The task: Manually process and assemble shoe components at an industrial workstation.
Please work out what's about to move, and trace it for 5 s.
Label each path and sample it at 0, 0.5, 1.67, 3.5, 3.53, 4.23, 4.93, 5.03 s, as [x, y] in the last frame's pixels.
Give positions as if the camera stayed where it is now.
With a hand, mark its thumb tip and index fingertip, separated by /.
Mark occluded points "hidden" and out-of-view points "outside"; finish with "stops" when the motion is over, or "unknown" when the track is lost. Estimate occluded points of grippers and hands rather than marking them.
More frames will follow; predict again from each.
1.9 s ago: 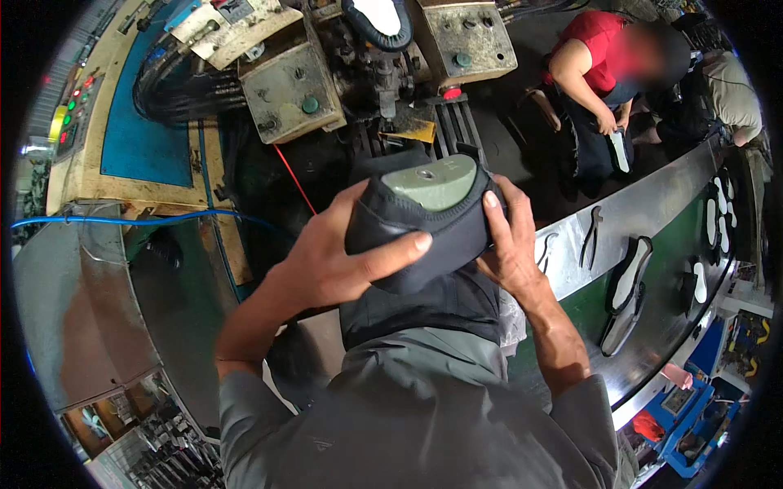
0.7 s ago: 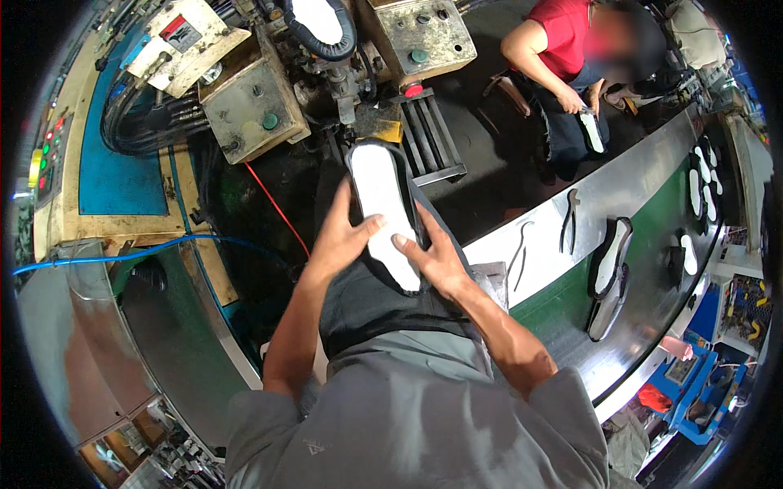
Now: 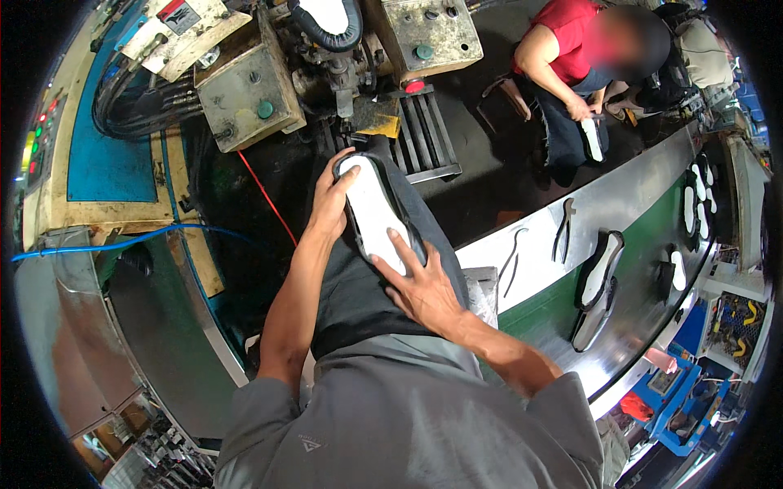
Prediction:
black shoe on last with white insole: [376, 214] [388, 243] [403, 231] outside outside outside stops
black shoe on last with white insole: [327, 17] [327, 17] hidden [240, 175] [242, 172] [269, 127] [230, 189] [228, 230]
left hand: [358, 168]/[354, 151] [377, 210]/[382, 166] [397, 262]/[384, 220] [246, 224]/[291, 205] [248, 220]/[294, 203] [264, 173]/[301, 175] [282, 228]/[295, 194] [280, 251]/[295, 219]
right hand: [397, 288]/[373, 257] [401, 217]/[395, 164] [399, 290]/[408, 233] [320, 51]/[302, 5] [319, 45]/[301, 1] outside [307, 152]/[325, 142] [305, 183]/[320, 165]

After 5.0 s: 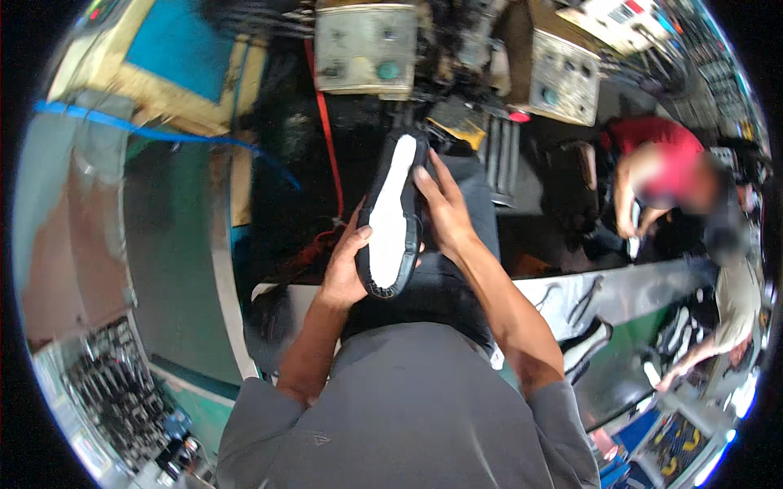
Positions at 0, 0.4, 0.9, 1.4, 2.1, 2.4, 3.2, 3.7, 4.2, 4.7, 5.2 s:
black shoe on last with white insole: outside outside outside outside outside outside outside outside outside outside [515, 6]
black shoe on last with white insole: [393, 214] [180, 195] hidden hidden hidden [169, 161] [169, 161] [169, 161] [169, 161] [169, 161] hidden
black shoe on last with white insole: [585, 345] [585, 345] [573, 343] [572, 341] [570, 324] [529, 275] [457, 272] [479, 238] [484, 230] [489, 227] [593, 83]
left hand: [369, 229]/[386, 199] [219, 205]/[198, 192] [413, 178]/[418, 168] [446, 220]/[448, 209] [589, 289]/[591, 259] [516, 230]/[523, 195] [445, 302]/[469, 248] [462, 263]/[463, 167] [455, 171]/[461, 158] [465, 178]/[476, 169] outside
right hand: [420, 172]/[428, 157] [465, 240]/[457, 229] [558, 368]/[560, 369] [552, 347]/[560, 361] [540, 333]/[551, 327] [492, 304]/[521, 271] [454, 280]/[495, 241] [464, 281]/[503, 223] [468, 294]/[460, 260] [477, 296]/[472, 262] [550, 166]/[566, 112]

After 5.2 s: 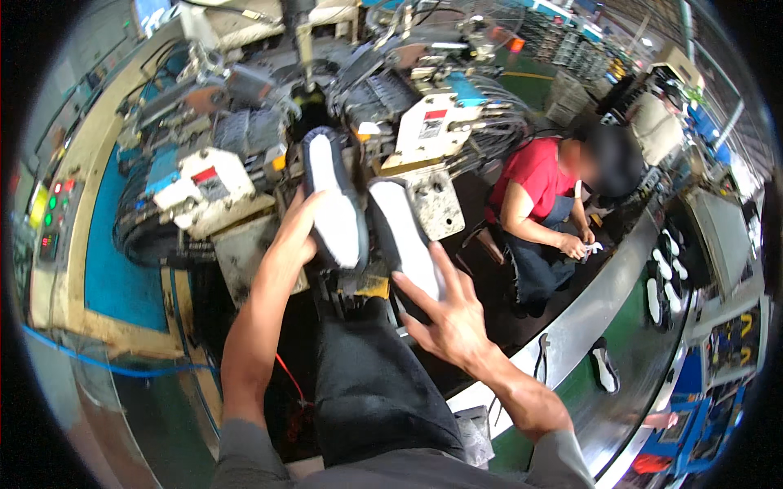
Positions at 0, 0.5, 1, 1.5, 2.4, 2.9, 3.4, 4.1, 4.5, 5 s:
black shoe on last with white insole: [333, 202] [276, 368] [308, 377] [327, 350] [347, 358] [261, 423] [143, 379] stops
black shoe on last with white insole: [405, 244] [329, 183] [330, 171] [311, 121] [351, 238] [380, 311] stops
black shoe on last with white insole: [558, 431] [558, 431] [558, 431] [558, 431] [558, 431] [558, 431] [558, 431] [529, 454] [547, 439] [446, 378]
left hand: [323, 194]/[323, 182] [239, 375]/[280, 350] [275, 368]/[310, 360] [303, 344]/[328, 341] [334, 364]/[328, 336] [257, 431]/[258, 415] [222, 362]/[218, 349] [342, 346]/[348, 339] [442, 404]/[446, 392] [439, 390]/[436, 364]
right hand: [410, 320]/[398, 279] [331, 247]/[319, 208] [329, 234]/[319, 195] [312, 169]/[305, 130] [376, 369]/[365, 354] [378, 405]/[371, 395] [461, 388]/[458, 375] [526, 453]/[552, 448] [567, 429]/[565, 428] [439, 422]/[464, 393]

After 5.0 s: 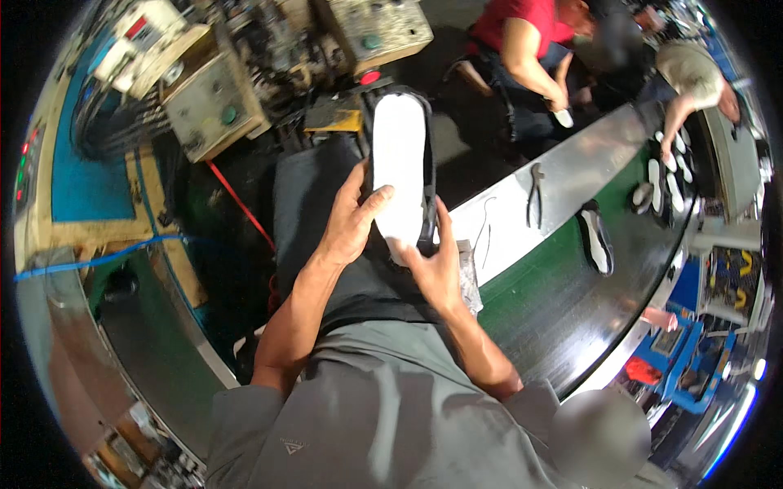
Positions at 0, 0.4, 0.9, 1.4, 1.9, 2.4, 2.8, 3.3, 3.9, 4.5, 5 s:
black shoe on last with white insole: [403, 177] [351, 220] [347, 218] [351, 222] [350, 222] [338, 231] [304, 224] [315, 225] [333, 188] [329, 204] [337, 210]
left hand: [390, 187]/[388, 159] [332, 241]/[336, 204] [322, 179]/[324, 156] [329, 165]/[324, 165] [336, 185]/[331, 158] [312, 201]/[308, 166] [301, 277]/[271, 180] [315, 252]/[292, 183] [330, 222]/[336, 198] [317, 167]/[309, 146] [327, 186]/[325, 144]
right hand: [400, 240]/[432, 205] [385, 227]/[387, 213] [361, 177]/[362, 143] [353, 164]/[360, 142] [344, 196]/[353, 154] [348, 273]/[361, 209] [361, 240]/[346, 184] [360, 242]/[352, 189] [366, 260]/[337, 219] [361, 275]/[337, 244] [347, 183]/[340, 142]

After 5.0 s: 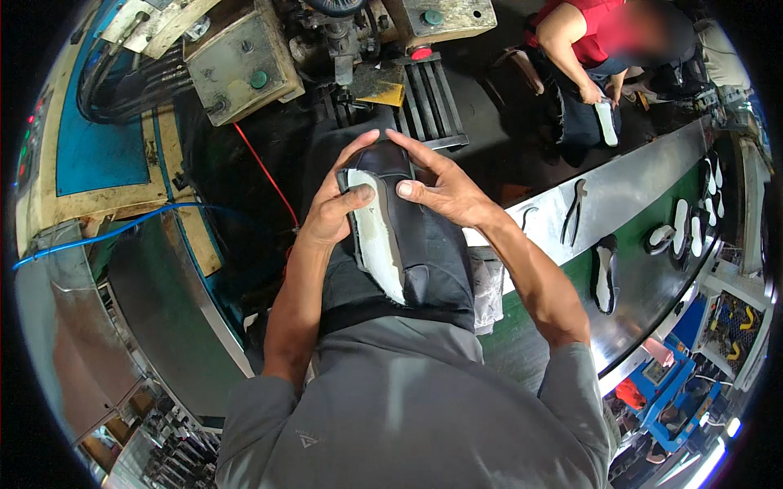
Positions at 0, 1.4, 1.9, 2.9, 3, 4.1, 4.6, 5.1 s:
black shoe on last with white insole: [335, 5] [335, 5] [335, 5] [250, 170] [267, 196] [297, 144] [316, 148] [332, 223]
black shoe on last with white insole: [383, 224] [400, 207] [434, 181] outside outside outside hidden hidden
left hand: [372, 190]/[372, 135] [392, 249]/[389, 204] [352, 163]/[361, 140] [224, 185]/[275, 165] [246, 201]/[290, 190] [269, 148]/[299, 144] [310, 157]/[308, 130] [326, 245]/[324, 191]
right hand: [397, 191]/[391, 136] [410, 296]/[393, 245] [427, 258]/[428, 206] [312, 21]/outside [311, 20]/outside outside [346, 42]/[342, 55] [337, 131]/[343, 119]

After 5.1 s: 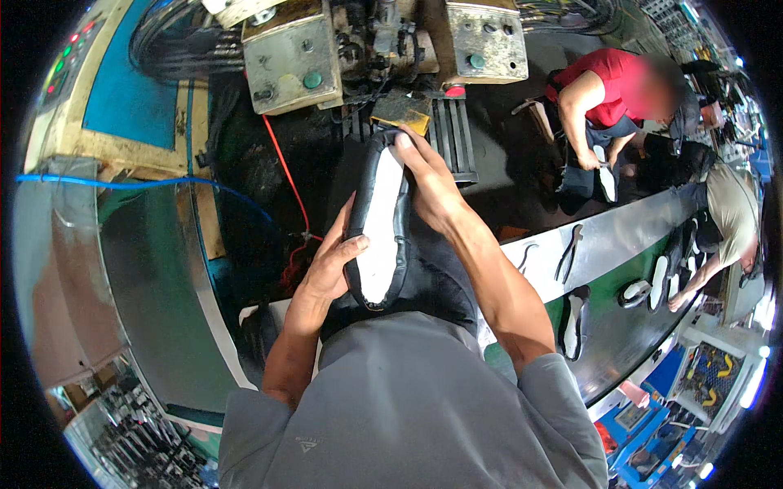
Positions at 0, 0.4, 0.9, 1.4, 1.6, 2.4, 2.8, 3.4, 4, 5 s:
black shoe on last with white insole: [379, 220] [373, 221] [376, 220] [257, 245] [151, 229] hidden hidden hidden hidden hidden
black shoe on last with white insole: [574, 323] [574, 323] [574, 323] [574, 323] [574, 323] [557, 315] [539, 330] [443, 222] [412, 208] [407, 203]
left hand: [367, 239]/[366, 193] [370, 246]/[353, 196] [372, 259]/[352, 197] [249, 255]/[232, 240] [182, 238]/[162, 230] [316, 180]/[322, 166] [473, 226]/[480, 212] [416, 176]/[423, 145] [354, 205]/[372, 168] [386, 186]/[379, 132]
right hand: [397, 141]/[395, 133] [376, 199]/[386, 177] [398, 199]/[397, 174] [423, 215]/[419, 205] [462, 223]/[455, 217] [548, 336]/[575, 325] [530, 329]/[544, 336] [431, 255]/[467, 214] [414, 263]/[448, 191] [417, 247]/[440, 180]

